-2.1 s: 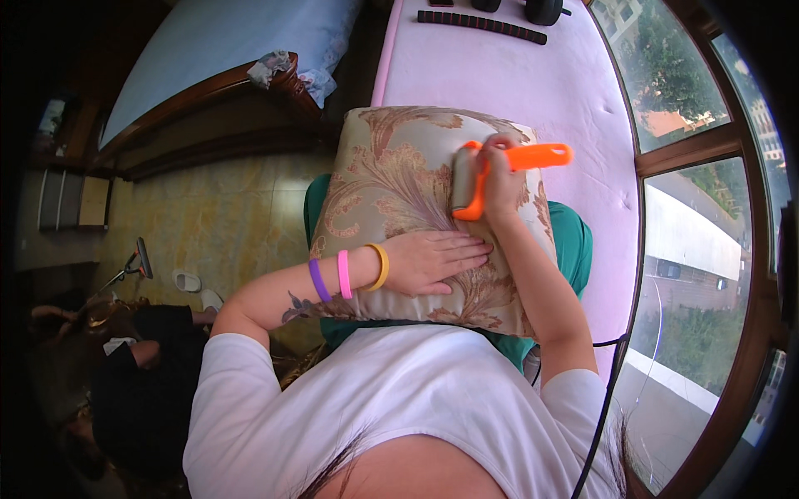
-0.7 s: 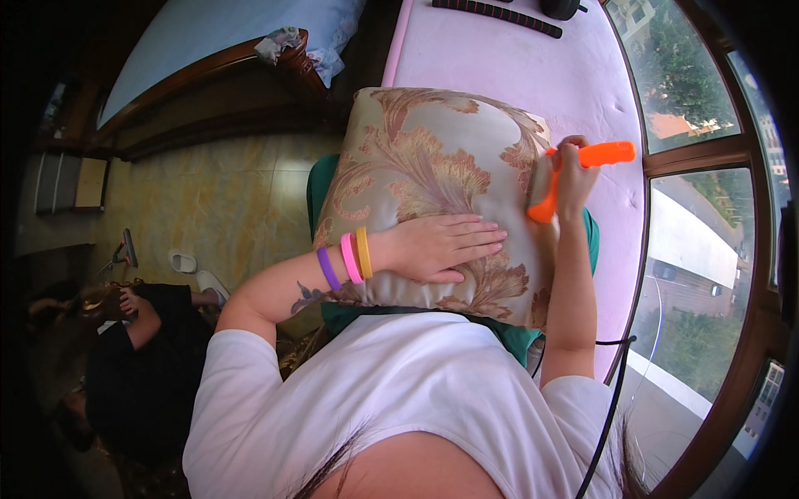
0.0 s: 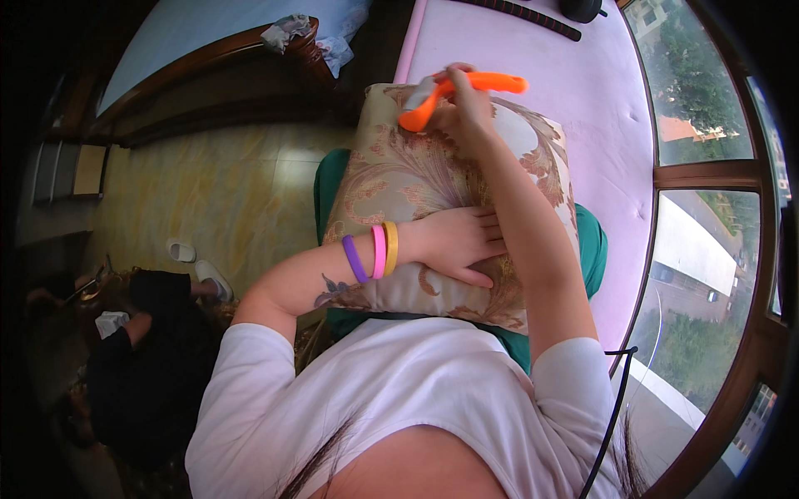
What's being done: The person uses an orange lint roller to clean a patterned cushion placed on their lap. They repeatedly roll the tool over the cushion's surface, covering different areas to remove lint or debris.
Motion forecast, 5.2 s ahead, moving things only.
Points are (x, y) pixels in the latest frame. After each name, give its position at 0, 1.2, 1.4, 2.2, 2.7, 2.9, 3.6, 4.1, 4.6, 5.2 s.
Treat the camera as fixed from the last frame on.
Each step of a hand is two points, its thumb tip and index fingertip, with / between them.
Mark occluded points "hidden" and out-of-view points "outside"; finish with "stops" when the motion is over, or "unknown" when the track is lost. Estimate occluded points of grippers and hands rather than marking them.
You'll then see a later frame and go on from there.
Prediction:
orange lint roller: (444, 91) (563, 121) (490, 82) (477, 88) (591, 161) (537, 136) (364, 132) (547, 150) (564, 190) (432, 144)
left hand: (491, 282)/(519, 244) (494, 279)/(531, 237) (495, 279)/(525, 241) (495, 279)/(528, 237) (494, 277)/(531, 239) (494, 279)/(530, 237) (497, 274)/(532, 237) (493, 276)/(529, 236) (471, 306)/(517, 278) (357, 368)/(369, 380)
right hand: (452, 70)/(449, 70) (581, 104)/(576, 104) (502, 65)/(498, 68) (483, 60)/(479, 65) (607, 138)/(603, 142) (547, 113)/(546, 113) (352, 120)/(350, 121) (555, 126)/(549, 126) (578, 169)/(578, 170) (438, 121)/(434, 123)

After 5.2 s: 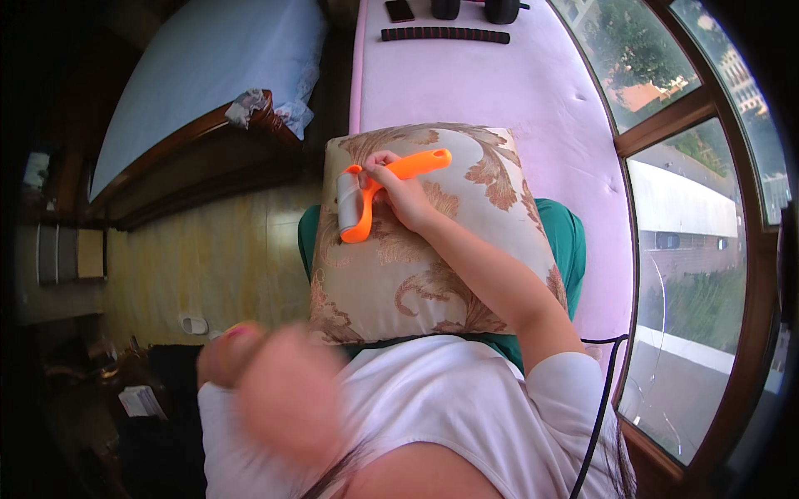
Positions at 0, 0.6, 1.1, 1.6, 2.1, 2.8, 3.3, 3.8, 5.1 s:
orange lint roller: (372, 187) (375, 192) (508, 210) (494, 236) (459, 261) (456, 252) (453, 320) (444, 234) (358, 205)
left hand: (349, 398)/(362, 406) (261, 404)/(285, 402) (275, 397)/(301, 392) (305, 400)/(337, 386) (345, 404)/(373, 378) (517, 300)/(508, 286) (491, 363)/(469, 362) (480, 288)/(466, 290) (323, 234)/(330, 238)
right hand: (371, 166)/(369, 168) (379, 165)/(377, 164) (524, 189)/(523, 189) (477, 250)/(487, 233) (456, 301)/(451, 285) (448, 244)/(438, 220) (534, 218)/(534, 201) (524, 211)/(523, 203) (522, 217)/(543, 219)

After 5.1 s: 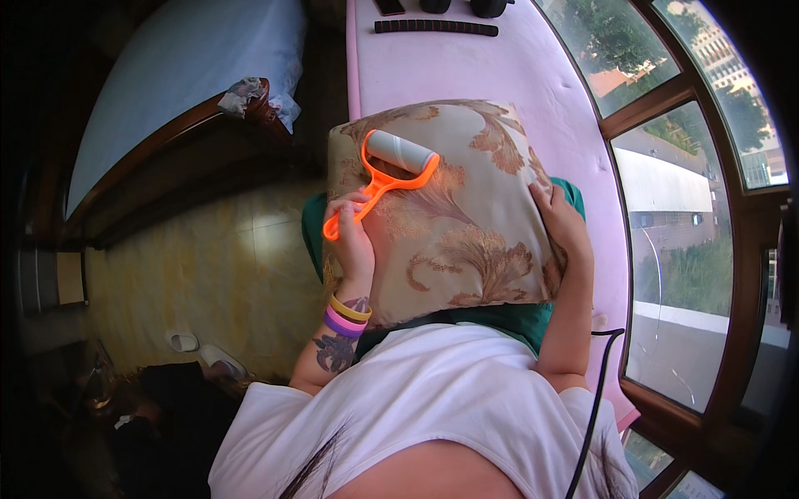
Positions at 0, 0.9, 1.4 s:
orange lint roller: (385, 176) (366, 182) (433, 175)
beige floral patterned cushion: (437, 205) (426, 201) (411, 191)
left hand: (347, 205)/(355, 210) (326, 216)/(336, 212) (395, 199)/(403, 197)
right hand: (537, 188)/(552, 194) (517, 176)/(536, 166) (498, 125)/(504, 142)

